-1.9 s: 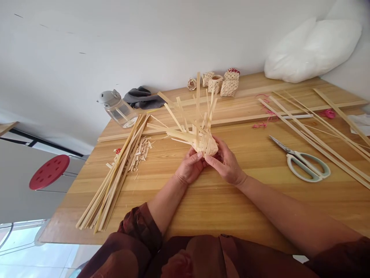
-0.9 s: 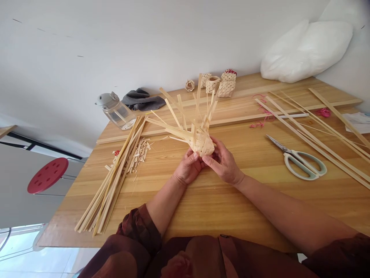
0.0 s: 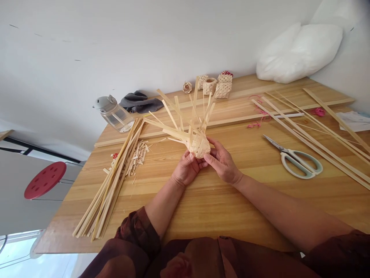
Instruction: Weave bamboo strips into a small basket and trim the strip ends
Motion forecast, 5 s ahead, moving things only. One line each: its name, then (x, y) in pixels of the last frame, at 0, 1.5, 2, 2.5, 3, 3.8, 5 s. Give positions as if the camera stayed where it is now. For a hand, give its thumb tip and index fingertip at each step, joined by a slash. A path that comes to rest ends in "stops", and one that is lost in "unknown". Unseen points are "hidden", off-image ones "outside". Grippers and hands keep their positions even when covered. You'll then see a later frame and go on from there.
partly woven bamboo basket: (198, 144) (200, 144) (200, 144) (199, 143) (198, 142) (200, 144) (206, 143)
right hand: (204, 155)/(203, 138) (206, 153)/(209, 139) (209, 152)/(211, 140) (210, 151)/(210, 140) (211, 150)/(210, 141) (208, 150)/(208, 139) (218, 142)/(206, 145)

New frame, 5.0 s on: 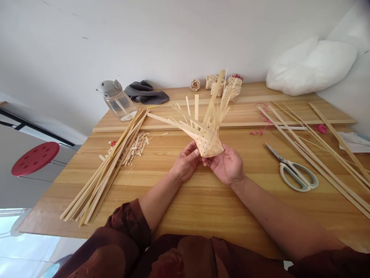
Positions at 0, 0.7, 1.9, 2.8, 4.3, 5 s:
left hand: (202, 150)/(203, 143) (198, 149)/(203, 142) (198, 149)/(203, 140) (199, 150)/(203, 141) (197, 146)/(201, 143) (194, 142)/(202, 145)
right hand: (221, 144)/(208, 146) (218, 144)/(216, 140) (216, 147)/(214, 143) (208, 151)/(214, 143) (213, 146)/(211, 144) (222, 143)/(213, 143)

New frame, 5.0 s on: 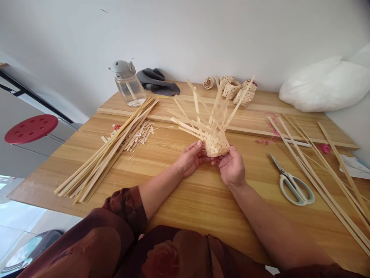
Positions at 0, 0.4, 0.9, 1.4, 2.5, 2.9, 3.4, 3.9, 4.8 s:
partly woven bamboo basket: (216, 143) (222, 141) (223, 141) (224, 141) (214, 141) (209, 143) (212, 143) (210, 146) (207, 143)
left hand: (202, 140)/(209, 144) (205, 145)/(208, 140) (206, 146)/(208, 140) (206, 146)/(208, 139) (201, 144)/(209, 139) (204, 144)/(210, 142) (207, 149)/(212, 150) (204, 149)/(214, 147) (191, 137)/(212, 139)
right hand: (231, 145)/(221, 144) (234, 144)/(221, 143) (234, 144)/(219, 143) (233, 143)/(219, 143) (223, 149)/(224, 139) (208, 158)/(221, 139) (208, 155)/(221, 140) (204, 160)/(220, 141) (210, 157)/(218, 148)

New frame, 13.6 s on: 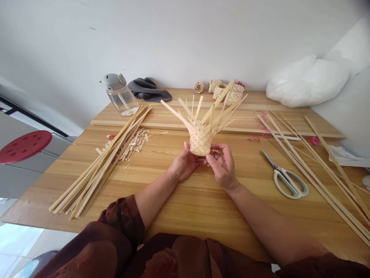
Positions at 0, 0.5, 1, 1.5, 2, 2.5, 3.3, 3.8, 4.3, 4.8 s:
left hand: (187, 138)/(207, 146) (186, 138)/(208, 147) (186, 141)/(208, 148) (186, 140)/(209, 148) (187, 141)/(209, 148) (206, 157)/(201, 142) (207, 156)/(197, 134) (205, 154)/(189, 134) (204, 153)/(189, 135) (206, 157)/(195, 136)
right hand: (207, 155)/(212, 149) (207, 155)/(212, 150) (207, 156)/(212, 150) (208, 153)/(212, 150) (208, 153)/(211, 150) (212, 151)/(211, 145) (208, 151)/(209, 145) (210, 148)/(214, 146) stops

